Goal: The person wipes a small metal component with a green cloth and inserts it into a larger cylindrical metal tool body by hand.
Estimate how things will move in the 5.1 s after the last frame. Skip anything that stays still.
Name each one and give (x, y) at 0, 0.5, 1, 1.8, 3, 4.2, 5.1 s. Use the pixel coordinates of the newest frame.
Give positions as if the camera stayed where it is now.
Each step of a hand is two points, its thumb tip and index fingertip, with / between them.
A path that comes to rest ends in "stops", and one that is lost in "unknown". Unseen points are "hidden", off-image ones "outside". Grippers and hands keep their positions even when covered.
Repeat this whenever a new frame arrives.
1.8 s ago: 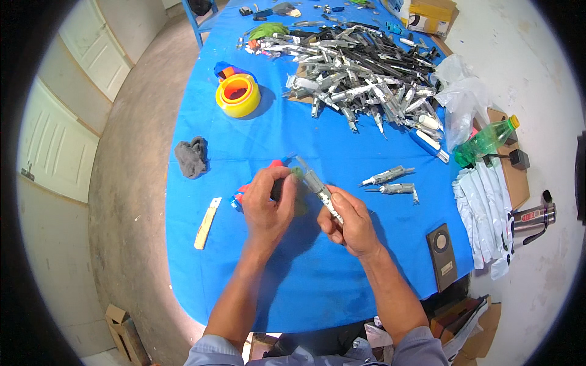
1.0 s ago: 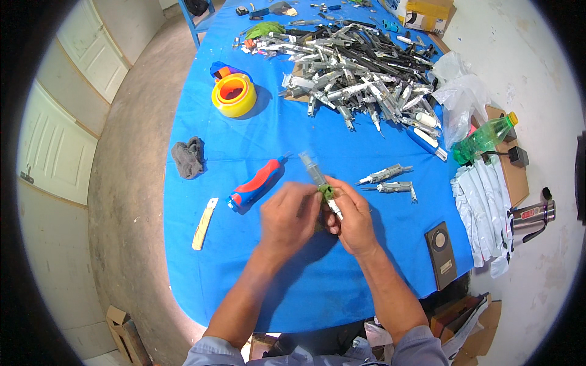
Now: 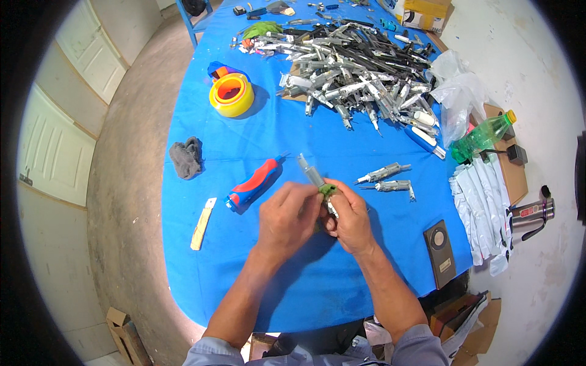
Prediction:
green cloth: (325, 196) (300, 193) (320, 193) (289, 191) (269, 195) (275, 200) (278, 197)
grey and white cylindrical metal component: (319, 185) (314, 189) (318, 186) (308, 193) (302, 195) (308, 197) (302, 200)
left hand: (317, 196)/(315, 192) (293, 181)/(289, 179) (314, 193)/(311, 189) (286, 176)/(281, 172) (260, 175)/(259, 175) (268, 181)/(265, 179) (270, 181)/(267, 181)
right hand: (332, 190)/(315, 184) (328, 191)/(310, 186) (332, 189)/(317, 177) (319, 201)/(308, 184) (315, 207)/(306, 187) stops

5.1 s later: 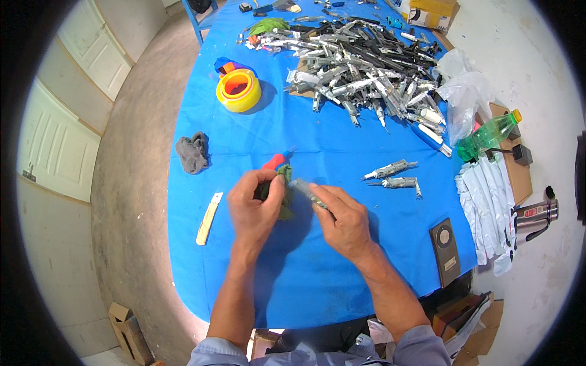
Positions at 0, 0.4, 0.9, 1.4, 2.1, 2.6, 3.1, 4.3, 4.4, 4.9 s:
green cloth: (285, 192) (290, 194) (287, 192) (315, 200) (323, 194) (300, 196) (313, 200) (327, 194) (327, 194) (305, 197)
grey and white cylindrical metal component: (309, 195) (316, 191) (317, 192) (313, 184) stops
left hand: (277, 176)/(274, 176) (281, 178)/(276, 177) (278, 178)/(273, 176) (310, 192)/(306, 188) (321, 200)/(317, 193) (293, 183)/(289, 180) (308, 191)/(305, 187) (318, 196)/(316, 192) (319, 197)/(317, 193) (299, 183)/(296, 180)
right hand: (318, 205)/(314, 186) (321, 201)/(321, 178) (319, 202)/(322, 181) (323, 202)/(321, 181) (328, 202)/(321, 178) (323, 204)/(319, 181) (325, 203)/(320, 182) (332, 195)/(321, 181) stops

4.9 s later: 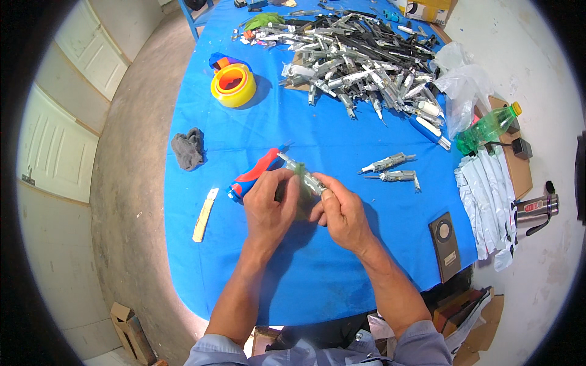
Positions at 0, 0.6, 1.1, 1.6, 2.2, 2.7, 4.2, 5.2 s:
green cloth: (301, 191) (306, 194) (317, 193) (309, 195) (294, 190) (300, 191) (320, 204) (316, 204)
grey and white cylindrical metal component: (308, 178) (309, 180) (308, 178) (309, 178) (308, 181) (316, 176) (326, 194) (322, 199)
left hand: (294, 178)/(291, 175) (298, 181)/(295, 178) (311, 191)/(309, 186) (302, 185)/(299, 181) (286, 174)/(283, 173) (292, 178)/(289, 177) (318, 198)/(317, 195) (311, 191)/(308, 189)

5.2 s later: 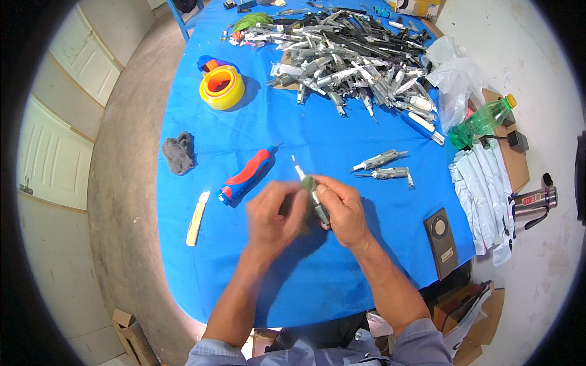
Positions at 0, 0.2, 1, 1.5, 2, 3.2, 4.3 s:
green cloth: (308, 204) (287, 195) (290, 196) (298, 199) (282, 193) (284, 196) (293, 199)
left hand: (302, 192)/(299, 189) (281, 179)/(279, 178) (283, 180)/(279, 179) (291, 186)/(288, 184) (276, 177)/(272, 176) (277, 177)/(273, 177) (286, 183)/(283, 182)
right hand: (321, 189)/(305, 184) (315, 191)/(300, 186) (313, 191)/(301, 187) (312, 191)/(303, 182) (308, 195)/(307, 180) (305, 204)/(306, 187) (316, 187)/(317, 168)

